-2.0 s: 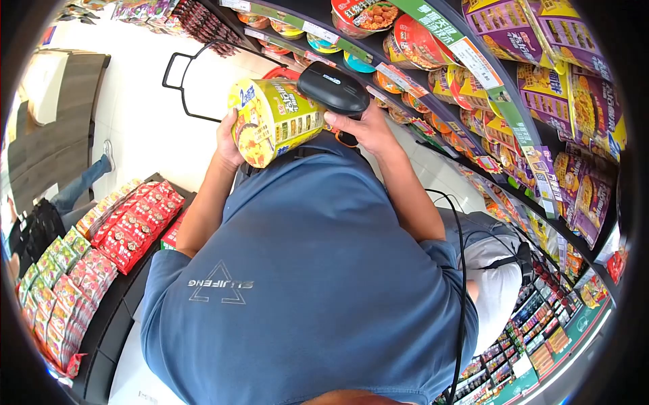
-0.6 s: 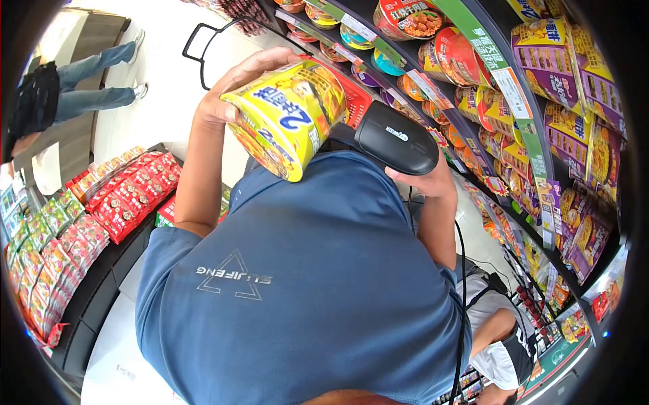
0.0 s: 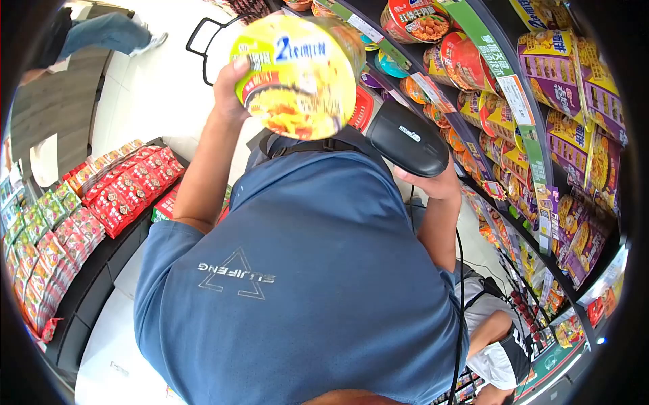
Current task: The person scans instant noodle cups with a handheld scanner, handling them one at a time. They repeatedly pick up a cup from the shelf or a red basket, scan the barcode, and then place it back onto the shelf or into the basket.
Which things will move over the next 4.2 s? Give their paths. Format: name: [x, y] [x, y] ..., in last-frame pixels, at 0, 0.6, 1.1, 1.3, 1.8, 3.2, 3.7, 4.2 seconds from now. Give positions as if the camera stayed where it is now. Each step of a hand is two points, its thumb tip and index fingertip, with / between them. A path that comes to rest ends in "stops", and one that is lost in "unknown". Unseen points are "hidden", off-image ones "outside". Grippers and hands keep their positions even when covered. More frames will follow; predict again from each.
black handheld barcode scanner: [408, 140] [413, 130] [410, 117] [416, 116] [414, 133] [407, 130] [405, 140] [403, 146]
large yellow-green noodle cup: [299, 77] [300, 108] [318, 118] [321, 112] [316, 8] outside hidden hidden
left hand: [247, 67]/[284, 25] [270, 138]/[307, 38] [295, 152]/[354, 54] [296, 138]/[348, 46] outside outside unknown
right hand: [391, 175]/[399, 129] [404, 167]/[409, 117] [407, 157]/[405, 108] [408, 159]/[408, 111] [403, 157]/[408, 140] [396, 152]/[401, 138] unknown

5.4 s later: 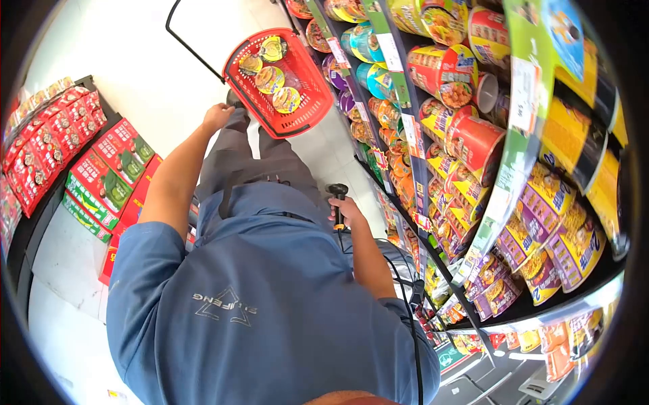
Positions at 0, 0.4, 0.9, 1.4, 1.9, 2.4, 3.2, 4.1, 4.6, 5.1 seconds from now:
black handheld barcode scanner: [338, 194] [320, 168] [329, 166] [326, 168] [329, 164] [342, 159] [392, 174] [404, 206] [378, 243] [379, 244]
large yellow-green noodle cup: [270, 80] [270, 80] [270, 77] [271, 77] [266, 86] [270, 97] [330, 184] [281, 135] [281, 168] [287, 227]
left hand: [234, 109]/[229, 110] [267, 97]/[263, 100] [278, 83]/[255, 77] [284, 69]/[253, 79] [280, 78]/[246, 84] [276, 103]/[236, 81] [316, 198]/[319, 129] [220, 120]/[271, 100] [206, 163]/[300, 92] [230, 264]/[334, 154]
right hand: [329, 200]/[331, 201] [314, 179]/[320, 180] [323, 174]/[328, 173] [322, 176]/[326, 175] [324, 173]/[329, 171] [335, 175]/[344, 167] [377, 193]/[381, 170] [387, 229]/[388, 202] [357, 274]/[371, 228] [355, 278]/[377, 230]

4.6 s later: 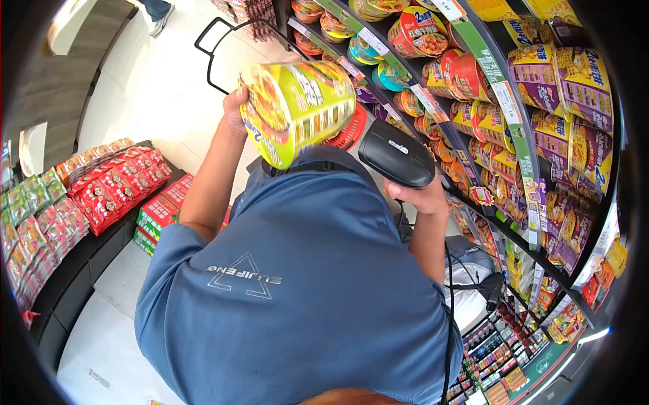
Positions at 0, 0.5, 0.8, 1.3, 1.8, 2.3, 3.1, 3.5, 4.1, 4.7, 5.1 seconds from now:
black handheld barcode scanner: [396, 155] [400, 158] [399, 156] [397, 153] [397, 156] [393, 160] [388, 169] [384, 170] [386, 172] [391, 171] [396, 165]
large yellow-green noodle cup: [297, 109] [299, 128] [298, 126] [300, 128] [301, 130] [303, 132] [298, 127] [299, 131] [300, 137] [308, 132] [313, 91]
left hand: [242, 90]/[295, 63] [253, 129]/[314, 74] [254, 122]/[315, 73] [256, 124]/[316, 77] unknown

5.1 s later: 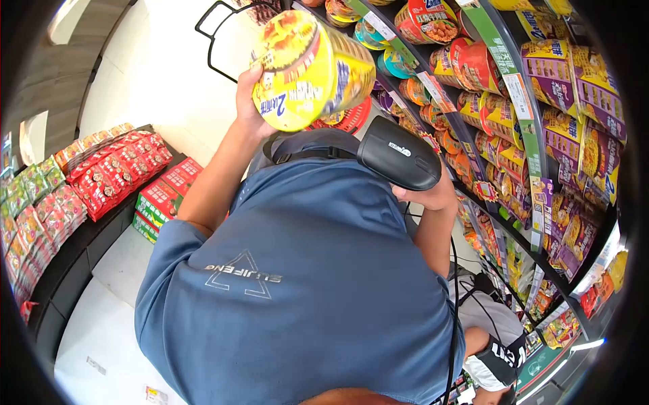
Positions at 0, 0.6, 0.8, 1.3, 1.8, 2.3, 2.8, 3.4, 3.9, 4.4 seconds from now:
black handheld barcode scanner: [399, 154] [409, 130] [414, 138] [420, 150] [436, 111] [426, 127] [416, 129] [433, 139] [441, 147] [442, 143]
large yellow-green noodle cup: [311, 73] [314, 47] [314, 69] [305, 106] [356, 87] [362, 106] [368, 131] [387, 46] [437, 24] [439, 25]
left hand: [256, 63]/[296, 48] [256, 50]/[313, 38] [250, 58]/[290, 42] [255, 110]/[313, 21] [359, 112]/[372, 34] [358, 133]/[415, 61] [366, 151]/[426, 76] [369, 24]/[384, 27] outside outside
right hand: [392, 194]/[391, 153] [397, 168]/[398, 130] [404, 180]/[408, 128] [411, 191]/[416, 137] [414, 142]/[418, 112] [424, 166]/[426, 139] [422, 167]/[423, 132] [426, 175]/[428, 141] [432, 183]/[437, 148] [441, 177]/[439, 141]

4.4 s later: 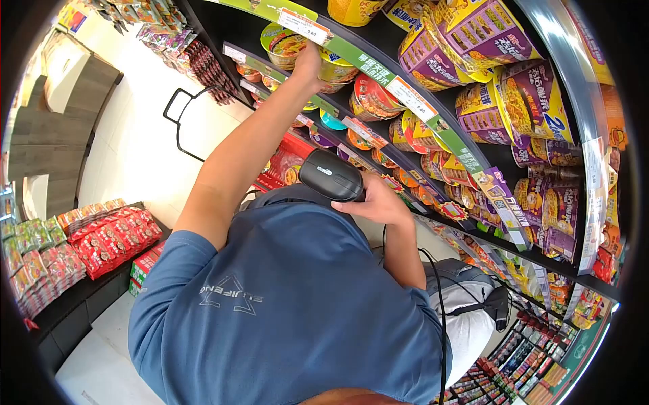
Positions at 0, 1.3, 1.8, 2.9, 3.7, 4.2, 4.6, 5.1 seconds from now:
black handheld barcode scanner: [332, 176] [354, 203] [326, 200] [321, 199] [333, 208] [333, 208] [331, 209] [349, 208]
large yellow-green noodle cup: [335, 69] [335, 55] stops
left hand: [317, 31]/[325, 39] [234, 215]/[236, 221] [237, 171]/[239, 174] [71, 228]/[55, 229] [224, 209]/[222, 200] [246, 196]/[246, 192] [262, 180]/[257, 177] [276, 149]/[264, 132]
right hand: [336, 208]/[332, 176] [348, 211]/[356, 213] [322, 212]/[330, 209] [316, 210]/[328, 209] [329, 218]/[338, 216] [333, 218]/[341, 215] [328, 219]/[338, 215] [345, 215]/[355, 214]

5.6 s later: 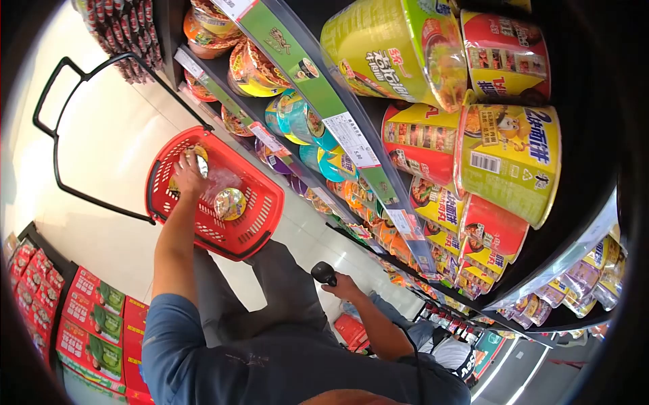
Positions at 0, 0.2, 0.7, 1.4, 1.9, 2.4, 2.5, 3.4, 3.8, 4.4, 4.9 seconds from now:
black handheld barcode scanner: [323, 273] [325, 279] [336, 293] [419, 336] [402, 339] [405, 364] [404, 365] [420, 356] [427, 358] [464, 387] [465, 395]
small noodle cup with yellow and black lid: [195, 164] [201, 204] [244, 296] [382, 389] [354, 364] [341, 383] [335, 387] [360, 391] [373, 399] outside outside
left hand: [206, 180]/[191, 150] [214, 218]/[197, 185] [260, 321]/[238, 275] [377, 403]/[418, 376] [364, 386]/[354, 348] [352, 390]/[348, 361] [347, 395]/[345, 364] outside/[361, 344] outside/[387, 368] outside/[388, 378] outside/[391, 391]
right hand: [321, 288]/[329, 280] [323, 293]/[330, 285] [336, 313]/[342, 298] [413, 355]/[401, 332] [396, 359]/[386, 337] [393, 385]/[390, 363] [389, 388]/[388, 364] [404, 380]/[411, 348] [408, 385]/[421, 348] outside/[453, 372] outside/[446, 376]

